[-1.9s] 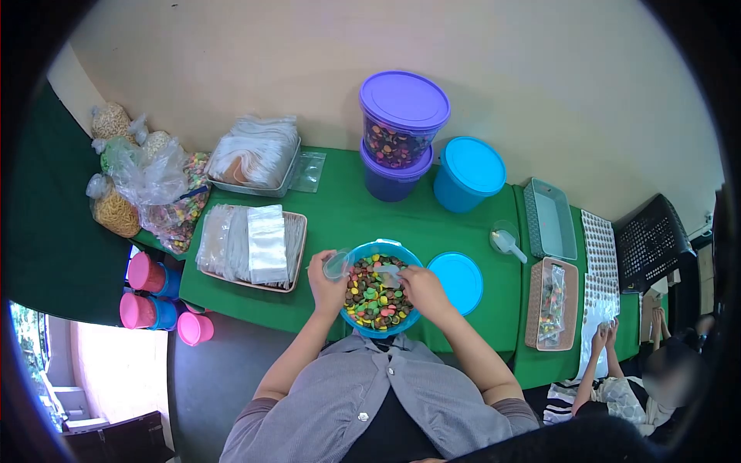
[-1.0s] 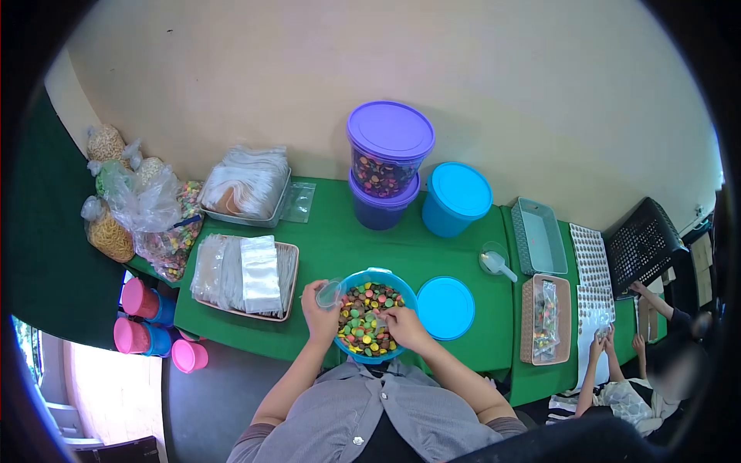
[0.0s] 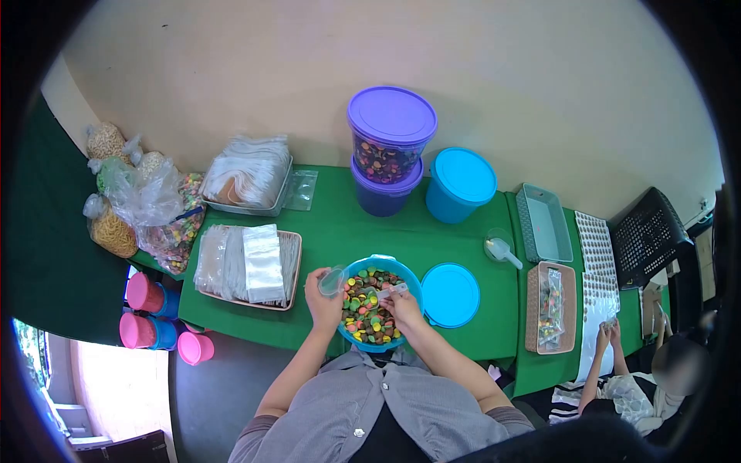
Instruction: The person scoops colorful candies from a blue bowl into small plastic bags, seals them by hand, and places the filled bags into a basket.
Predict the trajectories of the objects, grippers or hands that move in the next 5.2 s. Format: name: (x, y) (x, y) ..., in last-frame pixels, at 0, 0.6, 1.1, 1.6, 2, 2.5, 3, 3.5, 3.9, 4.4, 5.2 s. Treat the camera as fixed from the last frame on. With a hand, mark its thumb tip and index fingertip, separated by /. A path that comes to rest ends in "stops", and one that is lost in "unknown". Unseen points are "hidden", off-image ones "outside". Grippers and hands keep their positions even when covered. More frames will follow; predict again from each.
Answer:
clear plastic scoop: (382, 294) (380, 300) (377, 301) (375, 294) (382, 293) (404, 293) (430, 288) (402, 292) (387, 304) (378, 300) (400, 290)
small clear zip bag: (331, 282) (333, 281) (334, 282) (331, 282) (330, 281) (351, 301) (369, 300) (347, 295) (318, 302) (300, 297) (344, 297)
left hand: (341, 288)/(328, 274) (340, 286)/(328, 273) (342, 283)/(328, 273) (341, 285)/(327, 272) (337, 288)/(324, 266) (377, 316)/(372, 283) (387, 310)/(366, 279) (316, 275)/(332, 260) (295, 283)/(283, 258) (285, 279)/(257, 262) (369, 314)/(361, 282)
right hand: (390, 286)/(383, 285) (390, 291)/(382, 294) (384, 293)/(377, 297) (396, 286)/(388, 287) (415, 285)/(404, 286) (428, 285)/(421, 279) (454, 286)/(463, 273) (413, 290)/(414, 287) (400, 293)/(402, 291) (394, 284)/(393, 282) (434, 276)/(433, 273)

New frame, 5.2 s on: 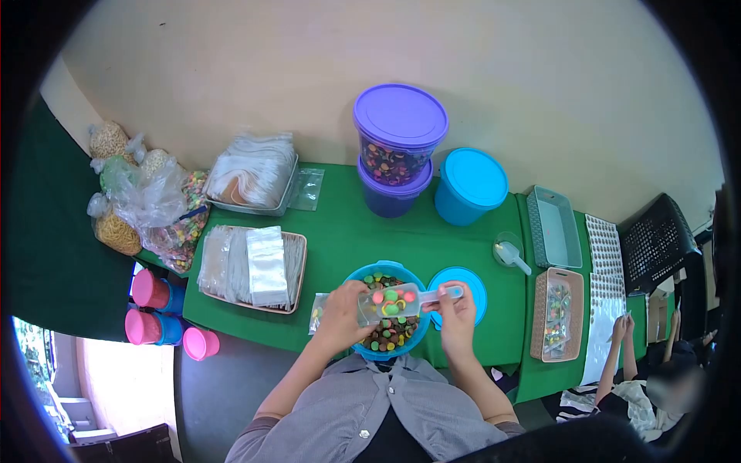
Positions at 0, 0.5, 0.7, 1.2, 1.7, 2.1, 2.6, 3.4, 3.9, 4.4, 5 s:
clear plastic scoop: (405, 301) (430, 306) (396, 307) (401, 304) (405, 301) stops
small clear zip bag: (347, 310) (353, 303) (340, 294) (394, 330) (394, 336) (414, 321) (428, 346) (569, 317) (557, 321) stops
left hand: (373, 324)/(365, 292) (374, 312)/(352, 285) (323, 285)/(333, 270) (386, 310)/(394, 304) (384, 319)/(392, 310) (402, 338)/(405, 305) (415, 331)/(424, 322) (388, 263)/(379, 240) (327, 293)/(320, 282) (342, 291)/(342, 282) (280, 312)/(281, 289)
right hand: (441, 290)/(439, 286) (449, 316)/(456, 310) (423, 294)/(420, 292) (403, 317)/(404, 311) (412, 318)/(406, 317) (433, 318)/(433, 305) (440, 319)/(430, 320) (575, 319)/(585, 315) (523, 282)/(526, 268) (470, 312)/(476, 294) (449, 292)/(463, 272)

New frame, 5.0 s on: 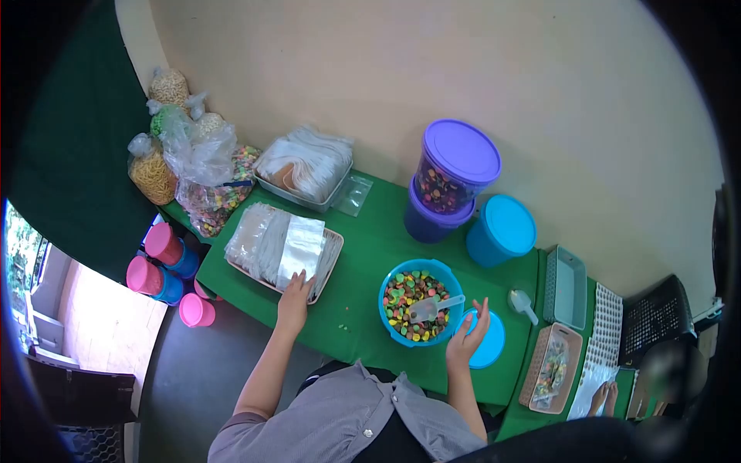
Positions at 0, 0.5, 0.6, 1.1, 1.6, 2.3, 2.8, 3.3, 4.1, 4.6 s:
small clear zip bag: (301, 251) (361, 274) (395, 295) (402, 333) (400, 306) (390, 306) (390, 320) (376, 313) (380, 288) (375, 286)
left hand: (303, 299)/(312, 277) (343, 304)/(352, 299) (369, 319)/(377, 317) (408, 321)/(416, 280) (399, 308)/(392, 305) (410, 330)/(426, 306) (402, 350)/(399, 304) (379, 305)/(375, 281) (397, 279)/(379, 252) (395, 289)/(386, 270)
right hand: (471, 315)/(487, 301) (418, 325)/(410, 318) (404, 319)/(394, 317) (414, 324)/(414, 320) (410, 315)/(415, 318) (409, 326)/(414, 328) (412, 325)/(418, 302) (397, 331)/(399, 301) (407, 300)/(399, 310) (400, 308)/(407, 281)

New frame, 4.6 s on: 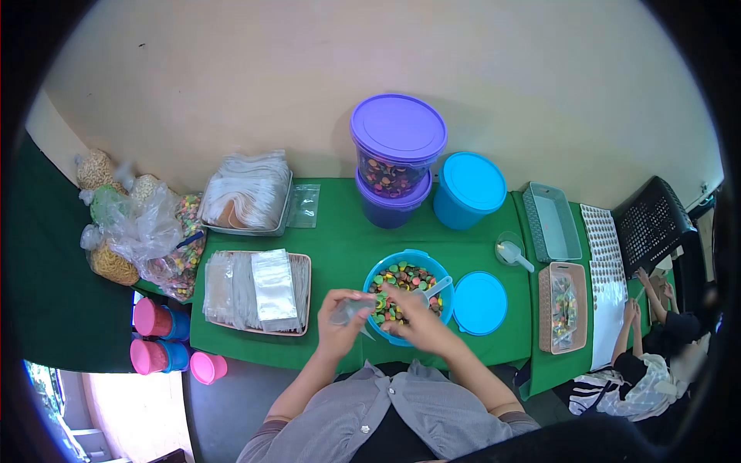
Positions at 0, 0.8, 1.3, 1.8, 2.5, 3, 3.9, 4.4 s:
clear plastic scoop: (428, 293) (396, 273) (411, 292) (403, 299) (407, 299) (406, 302) (426, 306) (446, 310)
small clear zip bag: (352, 313) (358, 317) (338, 314) (341, 314) (345, 313) (339, 319) (369, 314) (395, 308)
left hand: (372, 313)/(357, 297) (377, 316)/(365, 297) (357, 313)/(342, 294) unknown
right hand: (386, 324)/(383, 293) (413, 285)/(406, 277) (426, 296)/(419, 293) (409, 296)/(409, 299) (421, 292)/(418, 291) (423, 296)/(418, 296) (454, 298)/(452, 296) (459, 308)/(464, 299)

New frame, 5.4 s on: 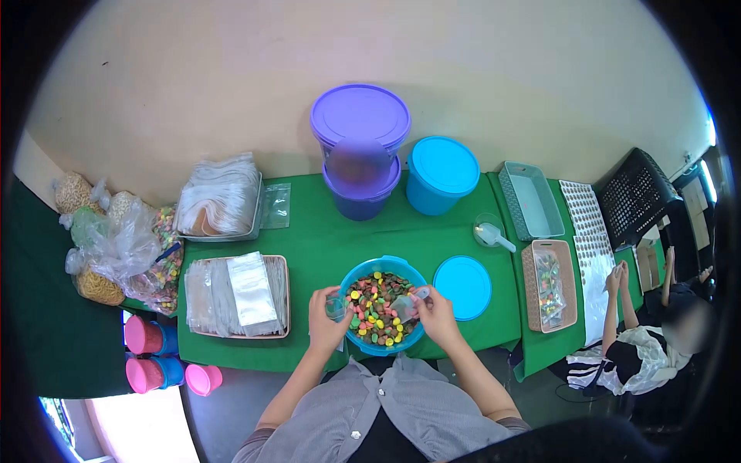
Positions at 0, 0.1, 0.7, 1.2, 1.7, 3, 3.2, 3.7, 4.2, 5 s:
clear plastic scoop: (406, 306) (404, 304) (384, 297) (385, 298) (415, 301) (396, 306) (399, 311) (415, 283) stops
small clear zip bag: (337, 308) (337, 307) (335, 306) (330, 309) (368, 310) (347, 281) (363, 283) (394, 305) (403, 325) (401, 327)
left hand: (351, 308)/(339, 290) (349, 306)/(338, 288) (345, 304)/(336, 287) (339, 304)/(327, 287) (388, 325)/(382, 276) (346, 282)/(297, 244) (334, 285)/(317, 245) (380, 304)/(377, 278) (378, 301)/(381, 298) (383, 305)/(387, 301)
right hand: (415, 297)/(415, 294) (411, 297)/(410, 295) (399, 290)/(398, 291) (408, 291)/(404, 291) (438, 288)/(435, 284) (426, 286)/(420, 285) (417, 297)/(426, 283) (397, 297)/(393, 293) (402, 302)/(394, 298) (389, 304)/(395, 282)

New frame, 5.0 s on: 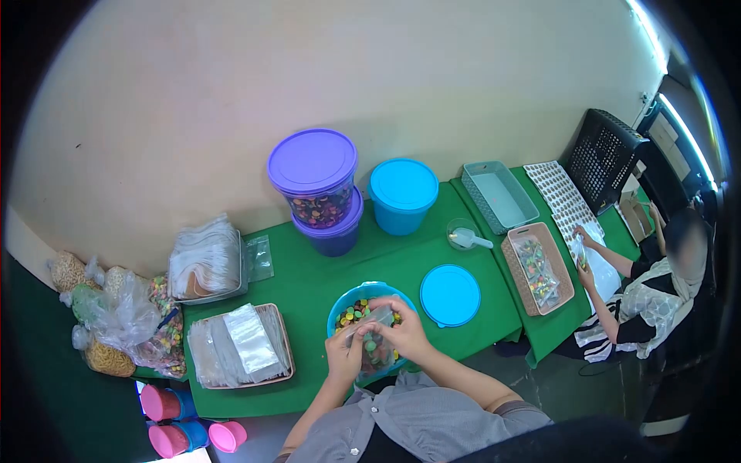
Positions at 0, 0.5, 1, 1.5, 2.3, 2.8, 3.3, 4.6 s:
small clear zip bag: (375, 341) (359, 334) (378, 338) (367, 316) (532, 263) (527, 270) stops
small clear zip bag: (251, 339) (251, 339) (251, 339) (251, 339) (250, 333) (242, 335) (339, 347) (343, 340)
left hand: (363, 327)/(368, 323) (327, 326)/(349, 319) (345, 327)/(359, 318) (364, 326)/(355, 311) (277, 359)/(252, 342) (248, 360)/(223, 346) (341, 352)/(323, 322) (352, 347)/(337, 320)
right hand: (369, 326)/(371, 304) (391, 290)/(378, 304) (382, 307)/(368, 313) (395, 330)/(392, 312) (523, 272)/(528, 270) (429, 255)/(425, 249) (351, 338)/(345, 333) (355, 332)/(352, 322)

